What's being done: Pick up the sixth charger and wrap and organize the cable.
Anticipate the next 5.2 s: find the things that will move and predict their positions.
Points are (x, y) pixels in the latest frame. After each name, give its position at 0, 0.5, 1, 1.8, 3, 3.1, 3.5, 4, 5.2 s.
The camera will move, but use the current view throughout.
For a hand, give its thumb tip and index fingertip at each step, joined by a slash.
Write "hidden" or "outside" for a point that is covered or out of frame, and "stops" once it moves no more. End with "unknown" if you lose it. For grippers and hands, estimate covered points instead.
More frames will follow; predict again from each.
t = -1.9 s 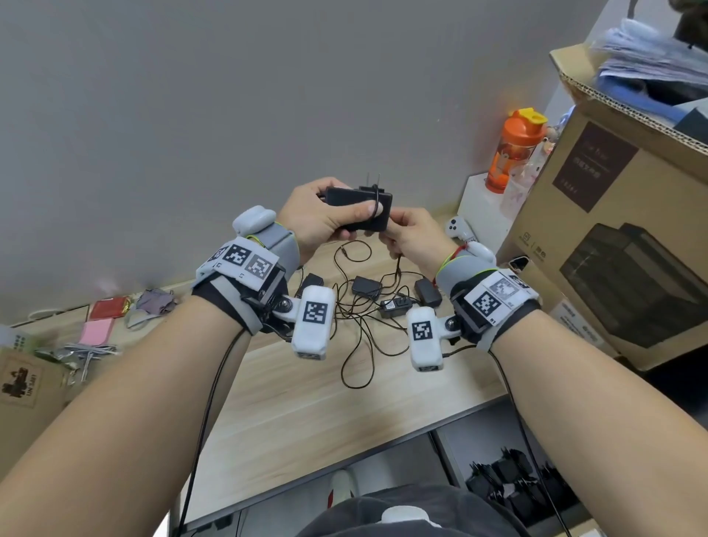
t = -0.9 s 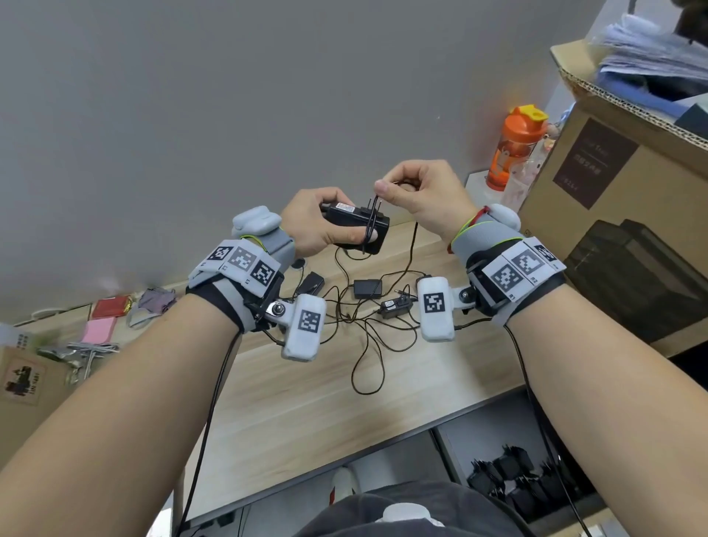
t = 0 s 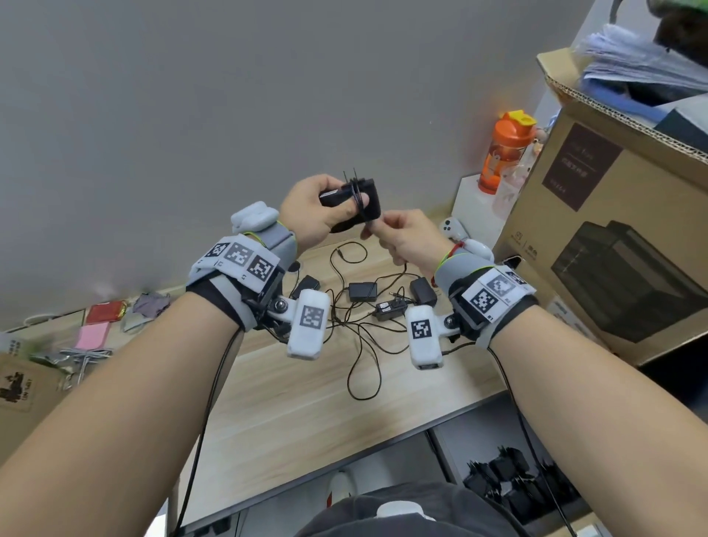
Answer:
black charger with cable: (352, 203) (339, 225) (362, 216) (339, 227) (322, 204) (326, 211) (344, 223) (340, 208) (334, 220)
left hand: (366, 197)/(350, 197) (355, 231)/(340, 217) (375, 224)/(366, 207) (354, 239)/(341, 218) (340, 202)/(319, 197) (344, 211)/(321, 204) (360, 222)/(335, 209) (342, 205)/(337, 195) (341, 169)/(342, 217)
right hand: (367, 218)/(364, 238) (365, 198)/(367, 211) (380, 186)/(378, 203) (360, 202)/(360, 207) (352, 229)/(350, 242) (352, 219)/(354, 232) (365, 201)/(362, 200) (349, 223)/(363, 203) (358, 215)/(357, 200)

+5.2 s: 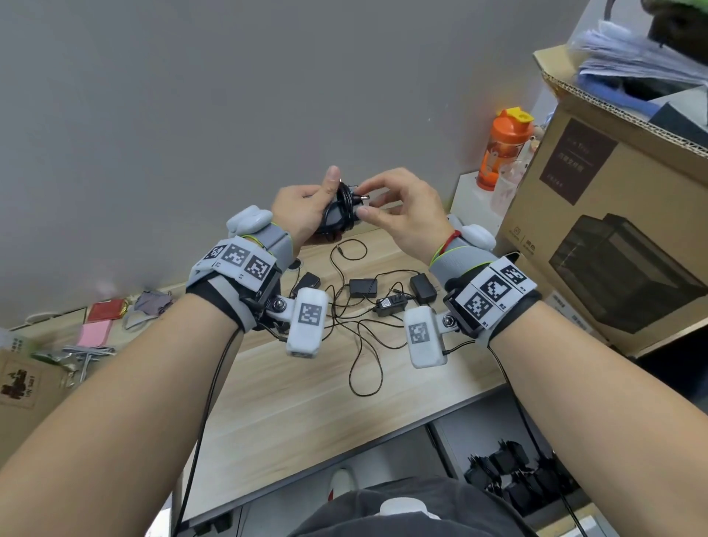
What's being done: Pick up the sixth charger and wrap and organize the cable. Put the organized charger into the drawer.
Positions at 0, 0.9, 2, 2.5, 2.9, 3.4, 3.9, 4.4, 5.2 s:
black charger with cable: (336, 213) (359, 230) (424, 273) (505, 368) (524, 419) (541, 429) (536, 429) (534, 434) hidden
left hand: (344, 162)/(344, 210) (382, 244)/(372, 226) (425, 250)/(422, 263) (490, 365)/(493, 354) (506, 423)/(510, 410) (496, 449)/(497, 445) (484, 460)/(482, 460) (484, 456)/(490, 453) (473, 403)/(476, 405)
right hand: (359, 207)/(359, 192) (380, 187)/(393, 186) (426, 273)/(422, 271) (505, 368)/(507, 356) (524, 422)/(527, 404) (541, 436)/(536, 416) (545, 438)/(538, 417) (541, 445)/(539, 428) (496, 383)/(493, 384)

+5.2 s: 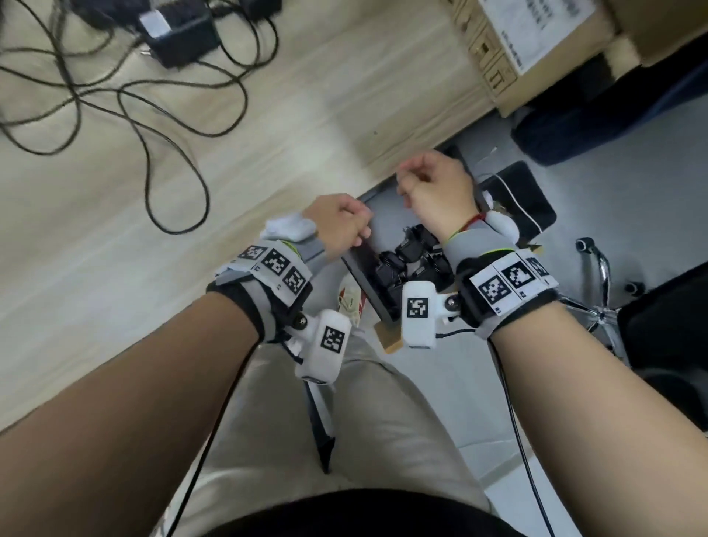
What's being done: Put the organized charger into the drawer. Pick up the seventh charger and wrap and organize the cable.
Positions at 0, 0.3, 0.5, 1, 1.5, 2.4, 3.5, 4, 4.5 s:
black charger with cable: outside outside outside outside (16, 139) (14, 175) hidden hidden hidden
left hand: (364, 209)/(367, 213) (216, 139)/(214, 140) (70, 108)/(56, 108) outside outside (4, 202)/outside unknown
right hand: (397, 173)/(393, 175) (262, 98)/(252, 100) (154, 65)/(137, 65) (2, 102)/(3, 107) (25, 172)/(19, 153) (20, 195)/(20, 165) unknown

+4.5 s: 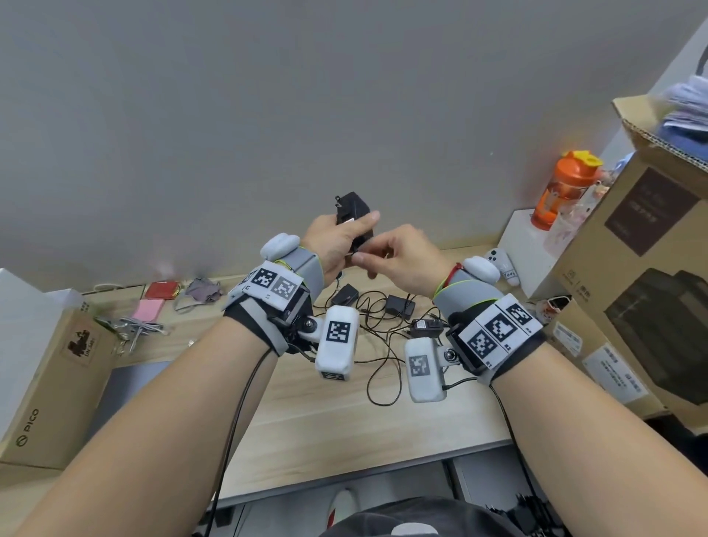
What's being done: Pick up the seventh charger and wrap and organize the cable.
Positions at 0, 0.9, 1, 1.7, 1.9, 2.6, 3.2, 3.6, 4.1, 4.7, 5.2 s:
black charger with cable: (354, 217) (356, 235) (355, 232) (357, 247) (366, 251) (355, 207) (336, 230) (358, 240) (341, 210) (339, 246) (353, 228)
left hand: (376, 217)/(370, 228) (377, 223)/(366, 231) (376, 222)/(361, 227) (382, 259)/(363, 244) (390, 264)/(370, 248) (381, 213)/(359, 204) (364, 238)/(342, 223) (384, 258)/(363, 236) (367, 215)/(335, 207) (364, 261)/(337, 240) (377, 245)/(347, 225)
right hand: (355, 255)/(359, 269) (382, 224)/(382, 243) (379, 222)/(379, 243) (375, 220)/(389, 222) (375, 210)/(388, 212) (367, 225)/(358, 245) (362, 214)/(365, 228) (371, 202)/(381, 211) (356, 233)/(350, 251) (356, 224)/(364, 228) (368, 218)/(377, 244)

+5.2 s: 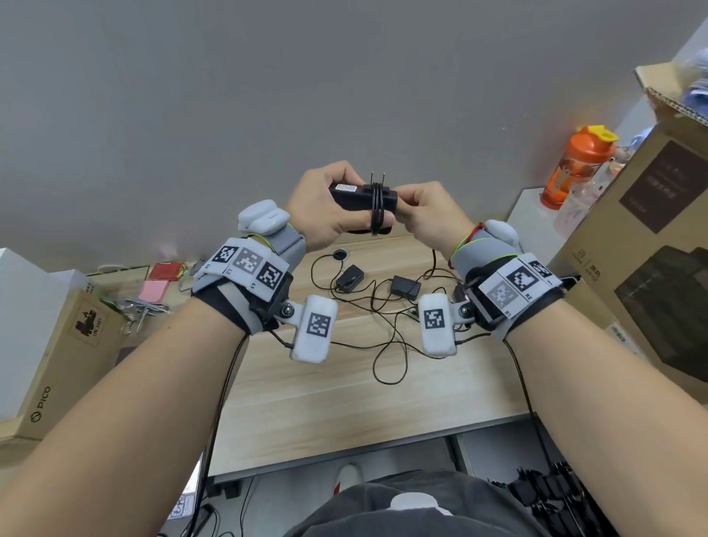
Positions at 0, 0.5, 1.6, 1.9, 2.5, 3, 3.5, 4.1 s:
black charger with cable: (365, 202) (332, 198) (360, 190) (343, 191) (341, 209) (358, 206) (362, 201) (365, 204)
left hand: (389, 219)/(358, 199) (361, 204)/(325, 193) (387, 197)/(354, 188) (370, 192)/(336, 188) (365, 215)/(341, 194) (377, 203)/(366, 197) (364, 198)/(357, 189) (358, 186)/(357, 191)
right hand: (379, 193)/(387, 220) (353, 215)/(355, 231) (370, 211)/(369, 235) (360, 235)/(354, 248) (368, 208)/(364, 206) (373, 190)/(380, 178) (366, 207)/(385, 199) (364, 204)/(385, 200)

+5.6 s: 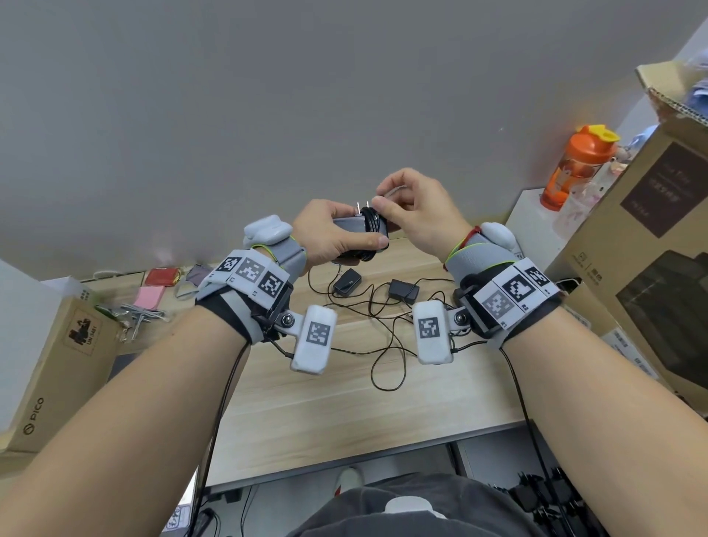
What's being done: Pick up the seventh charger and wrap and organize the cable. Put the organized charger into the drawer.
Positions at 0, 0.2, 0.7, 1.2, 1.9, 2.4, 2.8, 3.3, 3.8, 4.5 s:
black charger with cable: (361, 231) (364, 233) (374, 241) (405, 264) (504, 356) (549, 458) (512, 473) (491, 467) (487, 467) (509, 460)
left hand: (387, 241)/(375, 230) (386, 247)/(378, 232) (397, 260)/(386, 233) (430, 284)/(413, 269) (491, 350)/(488, 345) (509, 460)/(515, 465) (481, 483)/(484, 486) (473, 481)/(475, 476) (473, 481)/(477, 476) (503, 457)/(503, 454)
right hand: (374, 198)/(380, 193) (375, 197)/(380, 201) (382, 207)/(393, 214) (410, 230)/(418, 236) (504, 362)/(507, 354) (554, 461)/(557, 448) (516, 479)/(521, 462) (494, 472)/(498, 455) (490, 473)/(497, 452) (506, 447)/(507, 448)

